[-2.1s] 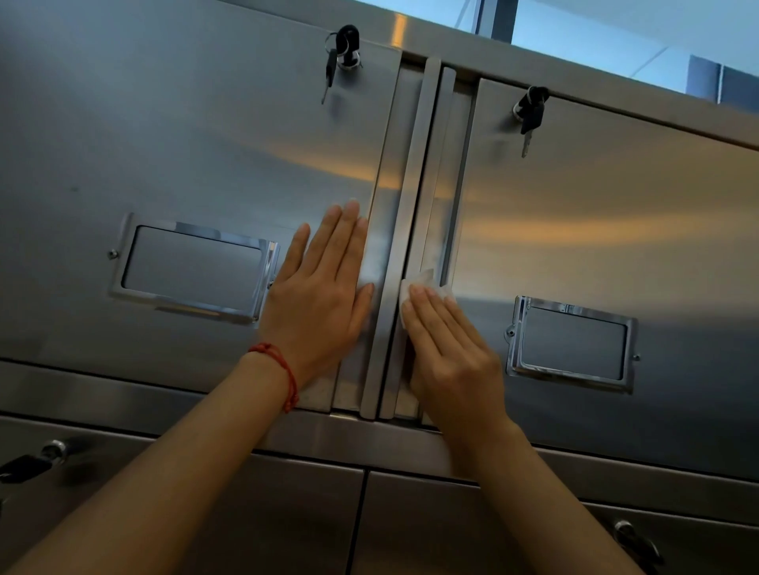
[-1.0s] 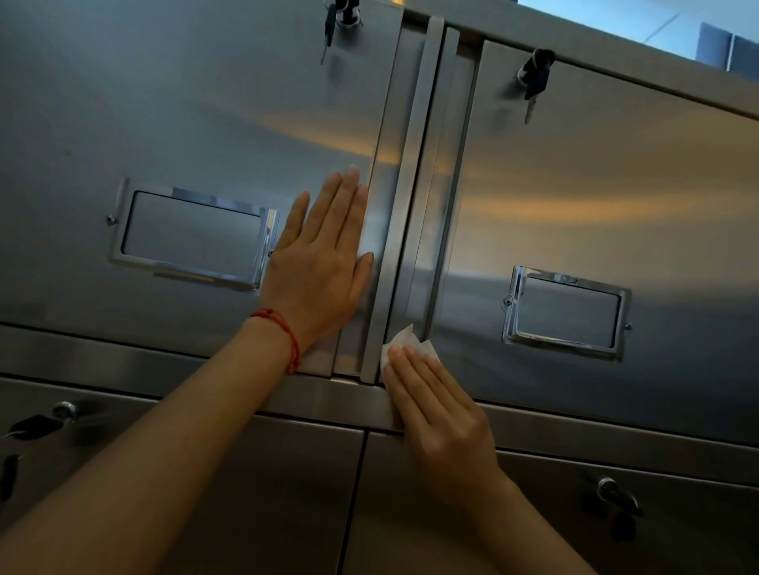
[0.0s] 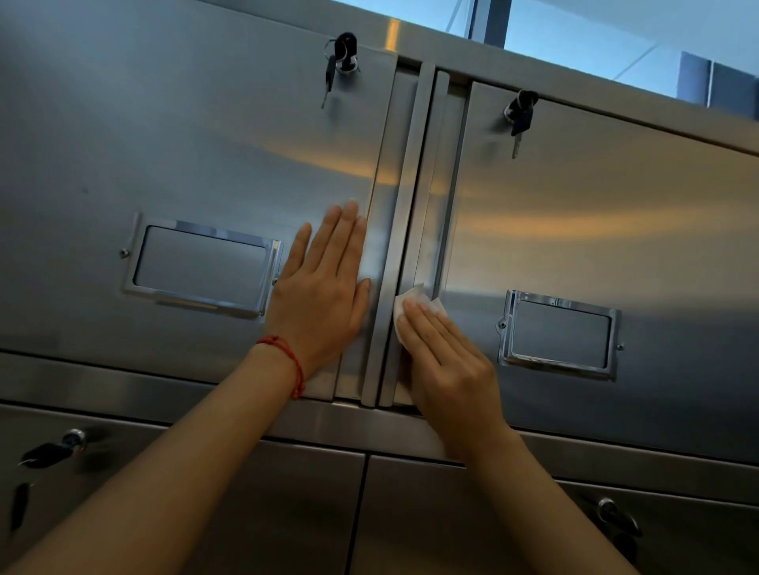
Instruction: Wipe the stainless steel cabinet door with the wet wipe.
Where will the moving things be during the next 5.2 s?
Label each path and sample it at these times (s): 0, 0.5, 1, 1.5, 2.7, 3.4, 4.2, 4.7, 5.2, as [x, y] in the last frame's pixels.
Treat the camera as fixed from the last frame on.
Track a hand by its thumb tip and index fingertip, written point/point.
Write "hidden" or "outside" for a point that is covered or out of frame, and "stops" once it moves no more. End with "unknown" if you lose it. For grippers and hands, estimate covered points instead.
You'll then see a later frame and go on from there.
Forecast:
folded white wet wipe: [416, 308] [419, 284] [398, 262] [398, 261] [403, 254] [407, 234] [403, 227] [407, 209] [410, 191]
left hand: [367, 270]/[355, 213] [366, 265]/[356, 218] [333, 262]/[324, 215] stops
right hand: [409, 356]/[406, 318] [418, 318]/[415, 289] [393, 311]/[392, 276] [400, 307]/[394, 273] [404, 303]/[395, 268] [407, 287]/[399, 249] [405, 280]/[399, 242] [404, 262]/[402, 223] [405, 245]/[405, 206]

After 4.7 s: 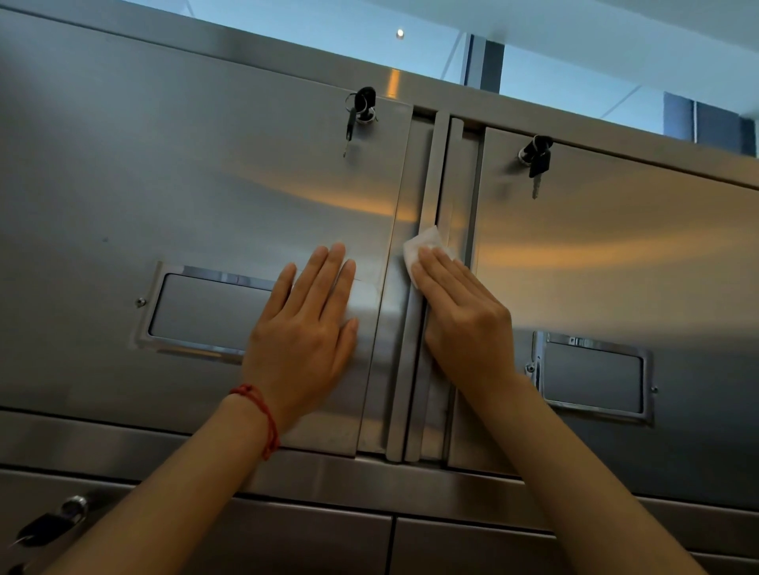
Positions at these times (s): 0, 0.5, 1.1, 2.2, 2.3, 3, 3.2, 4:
folded white wet wipe: [427, 250] [430, 233] [428, 254] [437, 187] [438, 181] [439, 162] [439, 175] [442, 143]
right hand: [424, 303]/[422, 265] [424, 286]/[425, 248] [424, 307]/[423, 267] [434, 235]/[430, 200] [434, 231]/[432, 194] [441, 208]/[434, 174] [435, 222]/[431, 189] [439, 180]/[435, 152]

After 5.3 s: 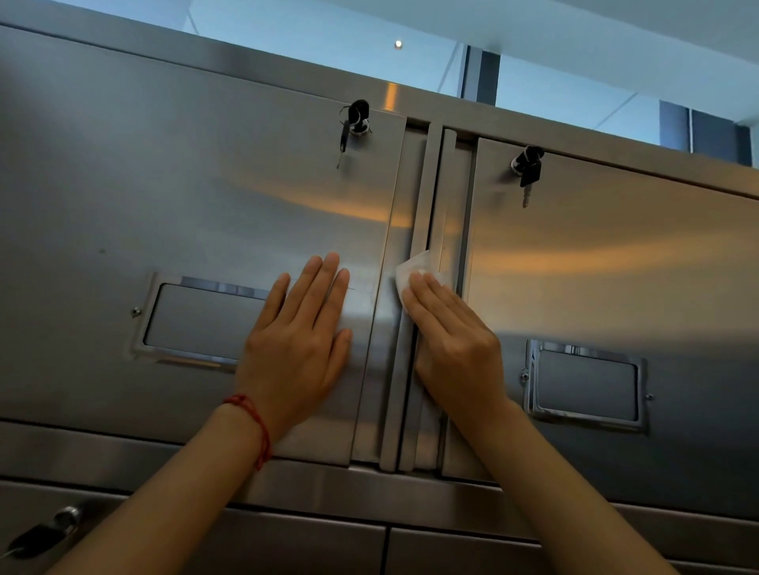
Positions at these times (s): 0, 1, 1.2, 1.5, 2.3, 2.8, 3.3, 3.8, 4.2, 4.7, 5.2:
folded white wet wipe: [417, 274] [407, 369] [406, 366] [407, 373] [403, 385] [401, 384] [401, 398] [399, 405] stops
right hand: [420, 327]/[412, 291] [410, 409]/[399, 382] [412, 405]/[399, 377] [411, 416]/[399, 389] [409, 427]/[396, 403] [407, 424]/[395, 396] [399, 449]/[389, 414] [397, 454]/[388, 419] [392, 456]/[387, 419] stops

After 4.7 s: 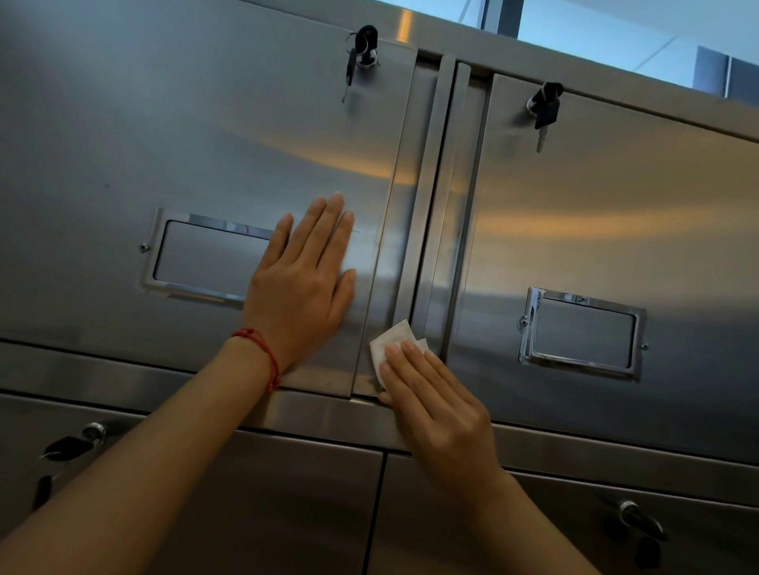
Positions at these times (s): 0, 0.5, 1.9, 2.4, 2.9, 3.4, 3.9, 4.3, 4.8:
folded white wet wipe: [397, 347] [398, 349] [408, 272] [420, 197] [431, 139] [439, 107] [441, 96] [444, 85] [444, 76]
right hand: [389, 388]/[386, 360] [386, 391]/[385, 360] [399, 301]/[401, 277] [410, 234]/[418, 207] [422, 178]/[426, 153] [429, 142]/[433, 123] [427, 127]/[432, 108] [429, 106]/[433, 87] [432, 97]/[435, 82]

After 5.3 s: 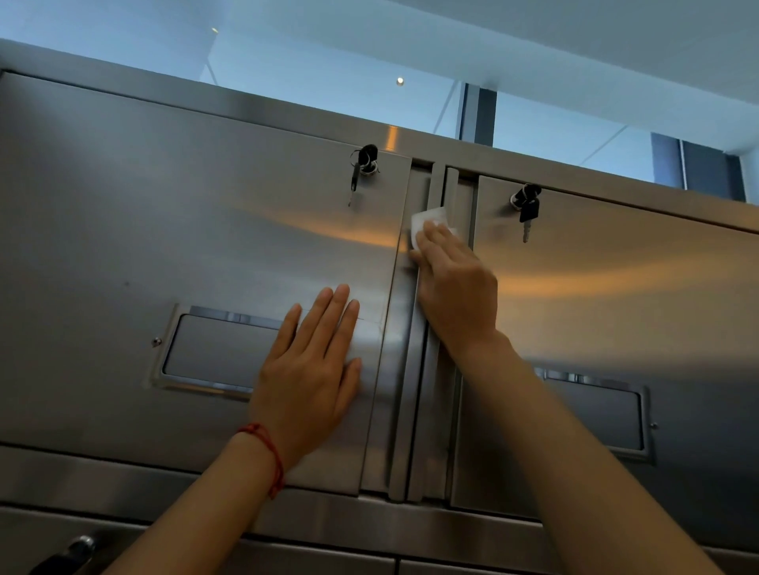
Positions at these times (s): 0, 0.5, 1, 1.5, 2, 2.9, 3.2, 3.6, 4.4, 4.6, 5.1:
folded white wet wipe: [429, 226] [425, 266] [418, 319] [414, 374] [478, 464] outside outside outside outside outside outside
left hand: [356, 350]/[347, 301] [357, 350]/[347, 301] [357, 360]/[349, 319] [370, 432]/[362, 383] [406, 518]/[394, 449] outside outside outside outside outside outside
right hand: [419, 255]/[425, 236] [413, 300]/[420, 278] [407, 352]/[411, 330] [406, 415]/[410, 384] [471, 516]/[473, 476] outside outside outside outside outside outside

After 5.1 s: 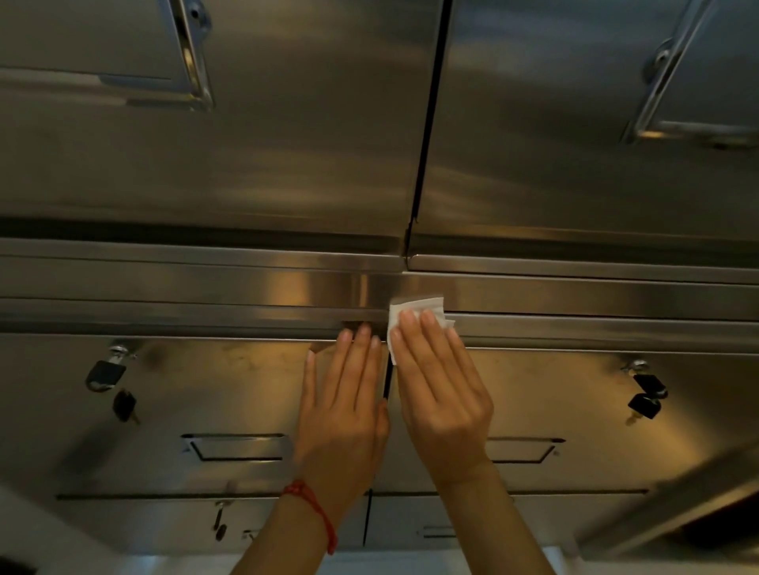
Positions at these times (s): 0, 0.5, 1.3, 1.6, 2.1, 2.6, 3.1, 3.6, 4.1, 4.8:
folded white wet wipe: [417, 320] [439, 322] [450, 326] [448, 327] [444, 328] [441, 330] [483, 332] [498, 334] [511, 330] [525, 331]
left hand: [377, 390]/[371, 337] [376, 393]/[370, 336] [376, 394]/[370, 336] [380, 394]/[370, 334] [381, 393]/[368, 334] [381, 393]/[368, 334] [383, 394]/[368, 333] [422, 412]/[411, 349] [442, 409]/[428, 348] [443, 408]/[431, 348]
right hand: [405, 349]/[400, 324] [427, 349]/[422, 326] [438, 355]/[434, 330] [438, 354]/[433, 331] [436, 354]/[429, 332] [434, 355]/[424, 333] [469, 358]/[468, 335] [483, 361]/[485, 335] [496, 359]/[495, 334] [509, 358]/[511, 334]

